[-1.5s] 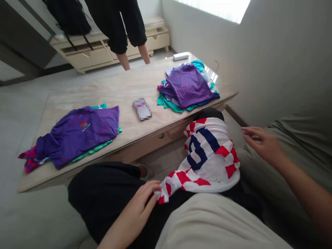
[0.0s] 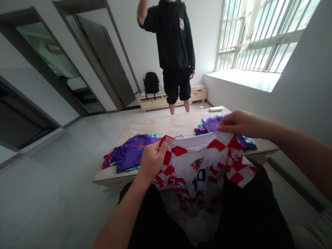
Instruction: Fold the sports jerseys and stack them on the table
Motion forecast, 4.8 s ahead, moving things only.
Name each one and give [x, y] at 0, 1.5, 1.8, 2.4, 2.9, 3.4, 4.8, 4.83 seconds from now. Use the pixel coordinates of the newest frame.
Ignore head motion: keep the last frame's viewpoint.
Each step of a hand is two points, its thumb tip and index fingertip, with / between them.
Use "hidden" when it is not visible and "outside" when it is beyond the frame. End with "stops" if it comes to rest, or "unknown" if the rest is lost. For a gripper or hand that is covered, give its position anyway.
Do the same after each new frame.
red and white checkered jersey: [198, 169] [198, 184] [192, 179] [190, 181] [201, 180] [201, 188] [200, 179] [200, 179]
left hand: [169, 140]/[162, 157] [198, 164]/[196, 156] [188, 158]/[189, 157] [182, 157]/[185, 156] [185, 155]/[187, 156] [191, 164]/[192, 159] [192, 188]/[192, 184] [192, 190]/[191, 186]
right hand: [215, 131]/[222, 135] [195, 158]/[193, 161] [198, 155]/[195, 152] [196, 160]/[195, 161] [196, 158]/[197, 162] [197, 159]/[197, 161] [205, 155]/[205, 159] [206, 156]/[206, 159]

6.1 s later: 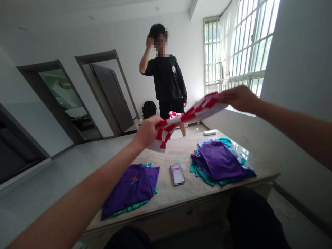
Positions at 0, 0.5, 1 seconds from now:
red and white checkered jersey: [187, 118] [201, 197] [191, 185]
left hand: [162, 125]/[165, 126] [177, 198]/[183, 198] [184, 212]/[187, 212]
right hand: [221, 100]/[219, 98] [225, 173]/[223, 173] [206, 191]/[206, 190]

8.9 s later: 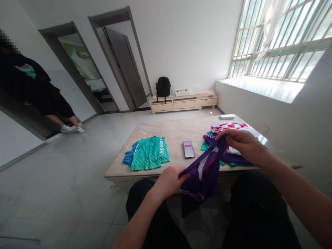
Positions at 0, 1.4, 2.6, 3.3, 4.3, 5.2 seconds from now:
purple jersey: [202, 176] [199, 192] [212, 193] [215, 197] [198, 176] [210, 201]
left hand: [189, 174]/[187, 178] [167, 186]/[164, 186] [177, 185]/[184, 186] [183, 175]/[183, 178] [171, 166]/[168, 167] [174, 207]/[175, 209]
right hand: [220, 139]/[215, 141] [232, 170]/[233, 168] [238, 181]/[239, 175] [237, 185]/[243, 185] [227, 161]/[224, 161] [247, 189]/[245, 192]

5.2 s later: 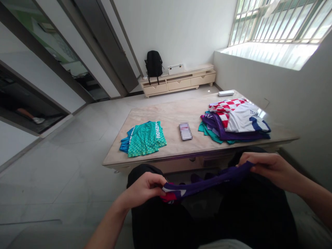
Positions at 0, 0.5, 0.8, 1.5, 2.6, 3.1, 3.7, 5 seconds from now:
purple jersey: [206, 183] [213, 225] [216, 217] [204, 176] outside [214, 136] [206, 131] [215, 176]
left hand: [170, 192]/[170, 193] [204, 188]/[205, 197] [210, 175]/[202, 159] [202, 184]/[197, 171] unknown
right hand: [246, 168]/[243, 171] [221, 192]/[219, 197] [210, 186]/[203, 177] [211, 159]/[211, 158] unknown

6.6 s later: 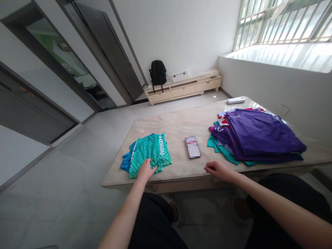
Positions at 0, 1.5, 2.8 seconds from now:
teal patterned jersey: [150, 154] [213, 191] [208, 178]
left hand: [157, 167]/[153, 162] [207, 186]/[205, 173] [191, 185]/[184, 185]
right hand: [204, 169]/[208, 173] [204, 189]/[208, 191] [223, 162]/[218, 161]

